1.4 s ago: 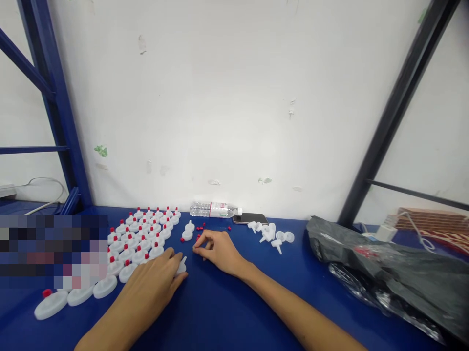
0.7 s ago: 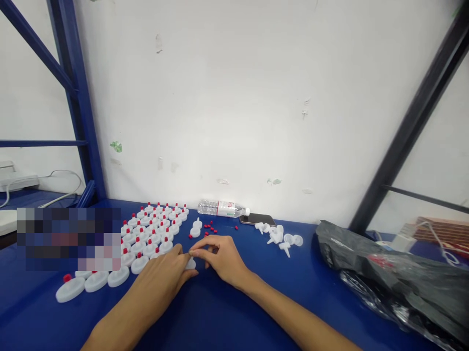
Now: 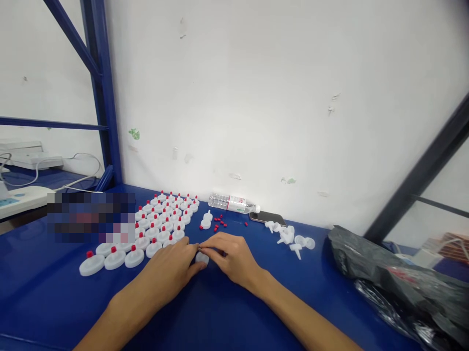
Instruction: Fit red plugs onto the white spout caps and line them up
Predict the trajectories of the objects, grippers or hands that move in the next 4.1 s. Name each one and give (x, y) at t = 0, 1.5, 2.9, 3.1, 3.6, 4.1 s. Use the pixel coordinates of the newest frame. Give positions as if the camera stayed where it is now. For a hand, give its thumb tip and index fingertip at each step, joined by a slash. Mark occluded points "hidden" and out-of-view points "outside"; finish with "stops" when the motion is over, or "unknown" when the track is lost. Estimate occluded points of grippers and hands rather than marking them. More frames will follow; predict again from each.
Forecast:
white spout cap: (202, 258) (142, 277) hidden hidden (147, 262) (147, 262)
white spout cap: (205, 223) (205, 223) (209, 246) (210, 249) stops
red plug: hidden hidden hidden (217, 227) (214, 231) (211, 236)
left hand: (199, 261)/(196, 258) (144, 263)/(141, 268) (188, 243)/(189, 243) (202, 252)/(207, 234) (201, 265)/(216, 257) (199, 273)/(217, 256)
right hand: (202, 252)/(196, 250) (196, 259)/(195, 241) (217, 230)/(212, 233) (222, 225)/(215, 217) (218, 233)/(211, 231) (214, 233)/(208, 236)

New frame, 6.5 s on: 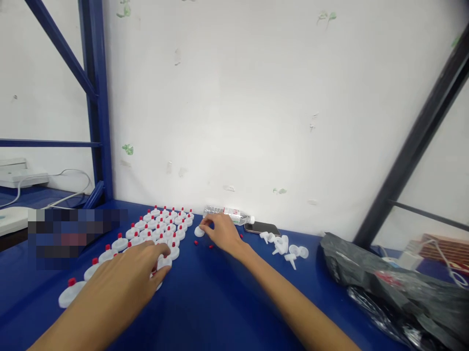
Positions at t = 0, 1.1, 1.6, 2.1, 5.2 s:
white spout cap: (164, 263) (154, 282) stops
white spout cap: (199, 231) (210, 282) (208, 282) (208, 282) hidden
red plug: hidden (218, 252) (206, 267) (206, 272) hidden
left hand: (165, 263)/(168, 257) (207, 287)/(208, 281) (205, 287)/(207, 277) (205, 286)/(204, 283) unknown
right hand: (202, 227)/(201, 228) (219, 253)/(210, 252) (206, 266)/(204, 267) (206, 275)/(203, 273) (247, 232)/(250, 238)

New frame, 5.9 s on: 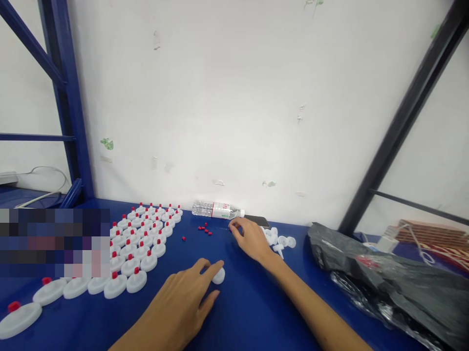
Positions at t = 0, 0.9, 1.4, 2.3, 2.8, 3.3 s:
white spout cap: (218, 276) (203, 285) (202, 285) (202, 285) (200, 285) (196, 293)
red plug: (230, 227) (210, 254) (200, 267) (199, 271) (194, 272) hidden
left hand: (211, 289)/(223, 265) (201, 278)/(202, 283) (199, 278)/(197, 275) (199, 276)/(196, 279) (192, 283)/(191, 280) (192, 277)/(197, 290)
right hand: (231, 228)/(228, 229) (213, 264)/(210, 251) (203, 282)/(201, 265) (201, 280)/(201, 270) (196, 284)/(197, 268) (210, 296)/(195, 261)

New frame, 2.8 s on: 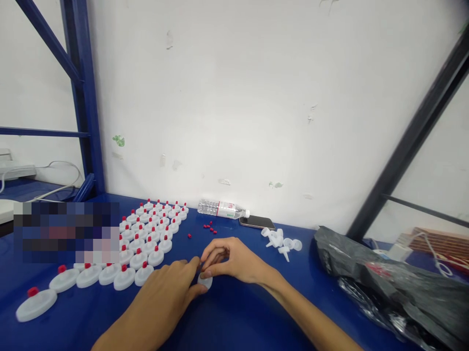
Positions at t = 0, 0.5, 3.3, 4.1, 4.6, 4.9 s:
white spout cap: (205, 282) (202, 289) hidden (80, 294) stops
red plug: (201, 268) hidden hidden (78, 282) stops
red plug: hidden hidden (225, 230) (218, 241) (212, 250) (213, 251)
left hand: (197, 279)/(197, 276) (198, 274)/(202, 286) (166, 280)/(161, 288) (208, 285)/(219, 266) stops
right hand: (203, 280)/(203, 265) (216, 292)/(201, 258) (232, 233)/(220, 227) (220, 242)/(215, 240) (214, 251)/(207, 252) (214, 255)/(210, 255)

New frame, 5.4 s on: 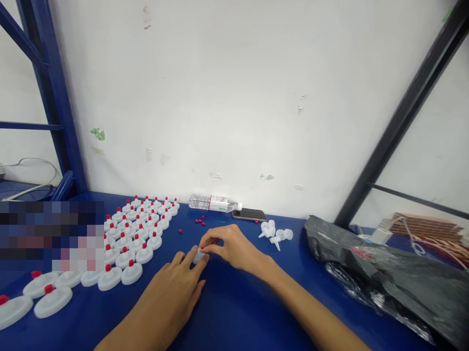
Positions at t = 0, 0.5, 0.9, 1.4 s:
white spout cap: (199, 256) (200, 257) (200, 261) (184, 289)
left hand: (199, 276)/(210, 256) (198, 276)/(210, 259) (187, 270)/(197, 270) (178, 274)/(181, 282)
right hand: (202, 249)/(200, 252) (197, 247)/(193, 249) (192, 255)/(194, 245) (198, 292)/(188, 258)

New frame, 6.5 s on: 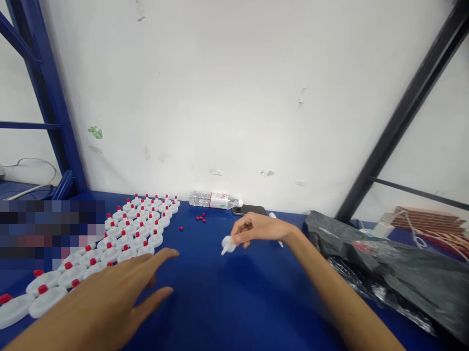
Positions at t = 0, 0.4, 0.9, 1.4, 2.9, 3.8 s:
white spout cap: (229, 244) (207, 284) (199, 274) (199, 278) (183, 287) (106, 302)
red plug: hidden hidden (197, 259) hidden (186, 275) hidden
right hand: (234, 243)/(232, 245) (216, 267)/(209, 260) (197, 260)/(202, 257) (189, 270)/(193, 272) (168, 305)/(181, 259) (182, 276)/(195, 255)

